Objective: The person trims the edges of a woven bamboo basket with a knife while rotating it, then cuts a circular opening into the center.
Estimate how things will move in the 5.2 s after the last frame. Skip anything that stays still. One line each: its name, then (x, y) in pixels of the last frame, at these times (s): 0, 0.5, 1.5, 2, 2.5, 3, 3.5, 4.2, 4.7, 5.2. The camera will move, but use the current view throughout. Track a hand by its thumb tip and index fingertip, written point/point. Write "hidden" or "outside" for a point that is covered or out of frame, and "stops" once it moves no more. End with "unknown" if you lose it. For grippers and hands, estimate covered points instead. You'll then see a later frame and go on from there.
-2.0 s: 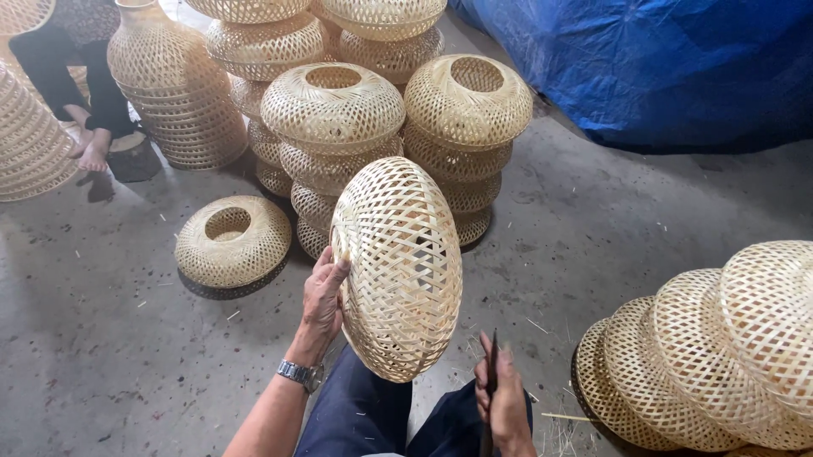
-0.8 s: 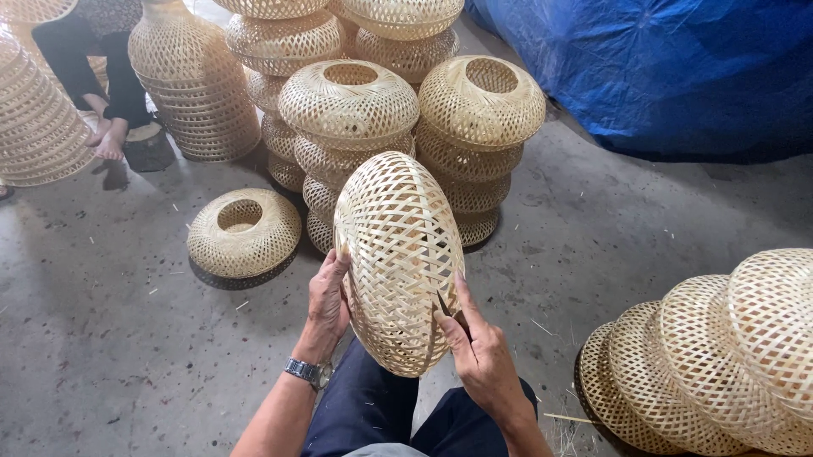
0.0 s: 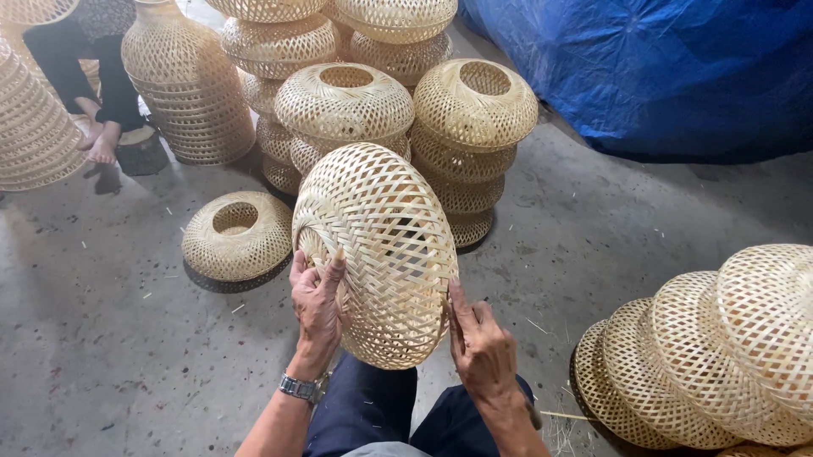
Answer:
round woven bamboo basket: (379, 254) (388, 267) (400, 259) (394, 251) (391, 245) (382, 237) (393, 251) (398, 260) (390, 245) (376, 229)
knife with long wooden handle: (502, 368) (494, 374) (481, 383) (458, 307) (464, 314) (471, 321) (478, 328) (523, 342) (506, 372) (461, 369)
left hand: (336, 260)/(341, 277) (327, 239)/(347, 240) (337, 231)/(357, 228) (332, 233)/(353, 234) (333, 233)/(347, 228) (324, 231)/(336, 227) (328, 234)/(352, 231) (332, 233)/(356, 239) (333, 237)/(346, 228) (314, 245)/(329, 230)
right hand: (451, 314)/(460, 278) (519, 294)/(533, 264) (482, 339)/(463, 343) (433, 300)/(459, 243) (437, 300)/(435, 260) (406, 340)/(398, 301) (448, 317)/(461, 260) (445, 316)/(427, 277) (457, 319)/(454, 277) (435, 311)/(455, 270)

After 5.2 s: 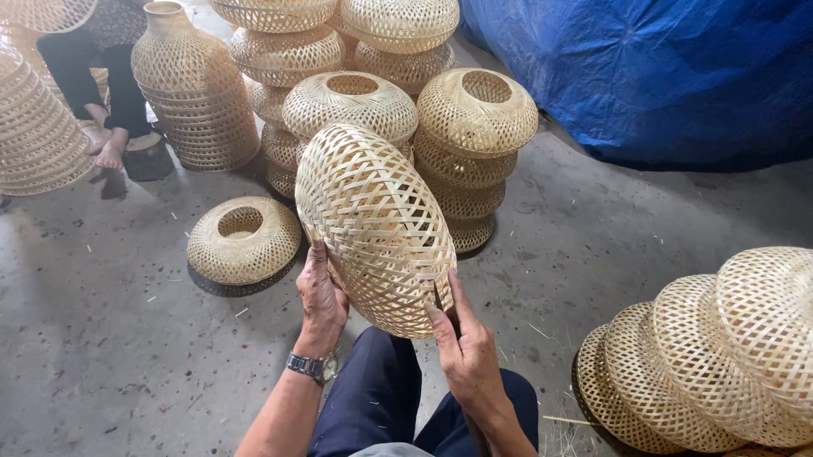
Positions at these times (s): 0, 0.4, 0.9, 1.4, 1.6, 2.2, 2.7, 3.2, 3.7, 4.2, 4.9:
round woven bamboo basket: (376, 231) (366, 220) (346, 227) (338, 212) (335, 211) (334, 210) (331, 217) (354, 241) (378, 245) (359, 221) (346, 208)
knife with long wooden handle: (460, 368) (451, 382) (480, 378) (451, 382) (450, 382) (447, 380) (447, 379) (534, 378) (455, 378) (446, 373) (454, 371)
left hand: (315, 246)/(329, 232) (314, 253)/(326, 237) (292, 263)/(301, 241) (286, 271)/(284, 240) (296, 268)/(289, 240) (295, 273)/(296, 246) (301, 278)/(287, 252) (283, 256)/(302, 250) (311, 249)/(332, 239) (307, 257)/(315, 234) (306, 256)/(303, 233)
right hand: (435, 311)/(455, 271) (439, 304)/(452, 266) (485, 296)/(492, 264) (431, 309)/(444, 269) (432, 308)/(446, 269) (437, 309)/(446, 271) (438, 301)/(442, 269) (524, 288)/(547, 260) (430, 314)/(451, 270) (428, 302)/(446, 260) (440, 297)/(444, 259)

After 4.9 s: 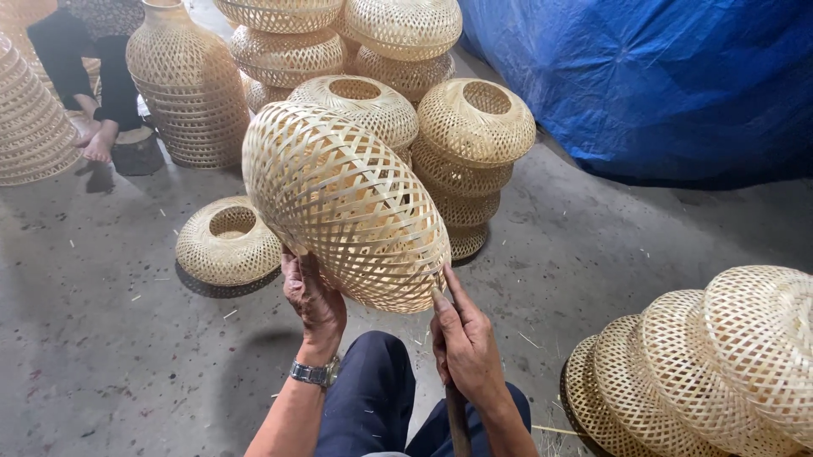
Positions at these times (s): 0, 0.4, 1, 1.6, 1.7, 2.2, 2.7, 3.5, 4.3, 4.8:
round woven bamboo basket: (346, 207) (331, 202) (385, 253) (406, 273) (408, 274) (405, 291) (401, 291) (407, 293) (409, 294) (397, 286)
knife with long wooden handle: (451, 374) (447, 371) (501, 332) (538, 317) (537, 318) (520, 335) (537, 347) (540, 328) (525, 340) (558, 357)
left hand: (304, 254)/(300, 230) (298, 260)/(277, 234) (315, 230)/(341, 232) (346, 228)/(368, 235) (348, 230)/(370, 236) (357, 235)/(380, 248) (352, 232)/(377, 246) (360, 237)/(380, 252) (362, 237)/(382, 254) (342, 234)/(370, 249)
right hand: (440, 300)/(444, 262) (445, 298)/(449, 266) (472, 323)/(482, 266) (447, 313)/(435, 253) (446, 315)/(431, 257) (449, 323)/(429, 287) (459, 328)/(457, 273) (446, 321)/(432, 256) (450, 327)/(428, 288) (519, 294)/(520, 260)

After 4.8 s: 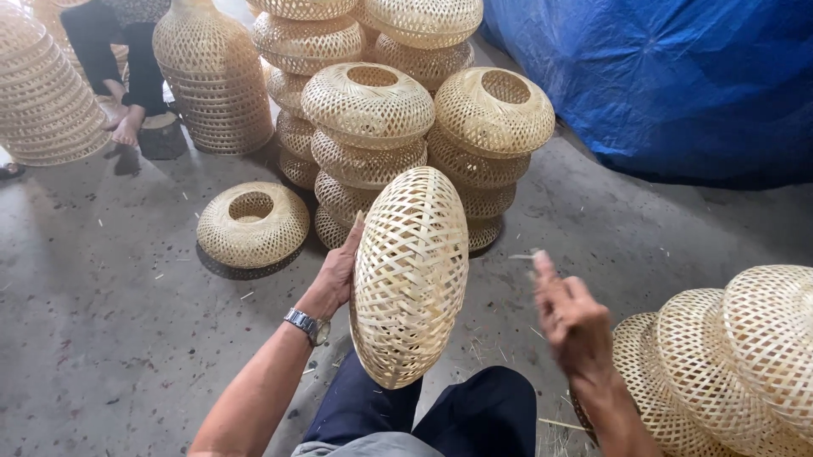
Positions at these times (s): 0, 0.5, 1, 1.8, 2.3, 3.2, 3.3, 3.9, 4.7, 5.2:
round woven bamboo basket: (409, 277) (413, 273) (421, 262) (420, 277) (417, 276) (413, 270) (412, 268) (408, 277) (404, 261) (399, 257)
knife with long wooden handle: (569, 355) (523, 356) (480, 357) (483, 353) (477, 349) (576, 318) (577, 321) (577, 335) (585, 347) (590, 347)
left hand: (357, 223)/(384, 239) (359, 221)/(384, 238) (370, 229)/(394, 236) (374, 232)/(395, 248) (368, 235)/(390, 247) (381, 239)/(383, 236) (383, 240)/(387, 242) (387, 245)/(380, 241) (393, 243)/(382, 237) (396, 246)/(379, 234)
right hand: (532, 291)/(535, 256) (485, 317)/(486, 295) (468, 297)/(472, 275) (478, 286)/(475, 273) (471, 289)/(472, 274) (482, 294)/(489, 238) (482, 296)/(486, 240) (504, 308)/(462, 277) (489, 319)/(488, 255) (484, 316)/(481, 254)

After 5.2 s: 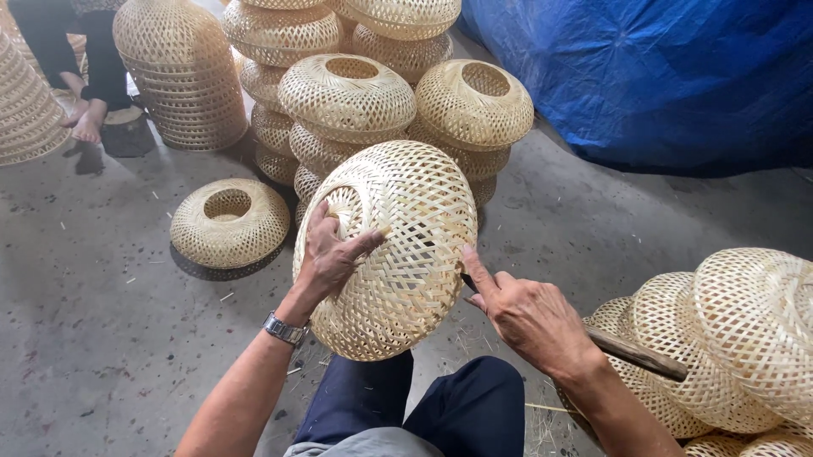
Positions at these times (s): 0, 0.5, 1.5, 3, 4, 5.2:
round woven bamboo basket: (385, 250) (382, 254) (386, 259) (392, 252) (402, 264) (427, 280)
knife with long wooden handle: (573, 328) (572, 332) (517, 360) (473, 332) (502, 389) (497, 380)
left hand: (381, 239)/(364, 228) (371, 232)/(364, 231) (358, 240)/(352, 258) (420, 304)/(375, 262) (373, 263)/(368, 256) (390, 302)/(377, 272)
right hand: (472, 303)/(466, 244) (498, 285)/(485, 249) (527, 293)/(501, 295) (447, 311)/(467, 269) (511, 327)/(492, 324) (487, 337)/(485, 313)

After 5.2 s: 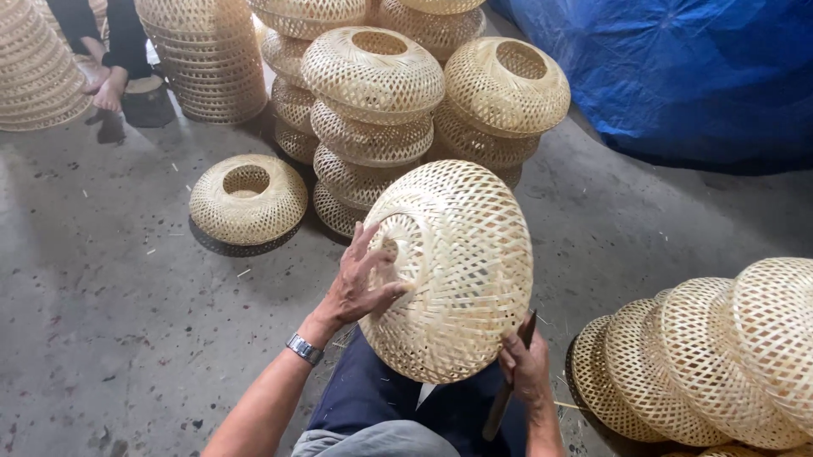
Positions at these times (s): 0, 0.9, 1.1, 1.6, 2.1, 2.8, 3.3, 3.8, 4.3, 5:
round woven bamboo basket: (443, 270) (458, 286) (461, 282) (466, 279) (459, 277) (465, 293) (467, 292) (454, 291) (448, 275) (440, 274)
knife with long wooden handle: (511, 376) (511, 397) (527, 384) (538, 381) (522, 399) (512, 393) (511, 392) (562, 375) (636, 350) (634, 344)
left hand: (405, 291)/(393, 259) (457, 354)/(441, 257) (446, 339)/(426, 252) (416, 308)/(406, 246) (391, 279)/(414, 263) (409, 276)/(437, 283) (413, 272)/(441, 282) (404, 246)/(424, 263) (420, 234)/(423, 241) (418, 237)/(416, 237)
right hand: (503, 332)/(501, 307) (542, 352)/(529, 346) (544, 335)/(535, 338) (527, 335)/(546, 300) (504, 345)/(509, 317) (525, 324)/(498, 342) (529, 327)/(499, 346) (544, 343)/(540, 311) (526, 321)/(522, 255) (514, 318)/(503, 251)

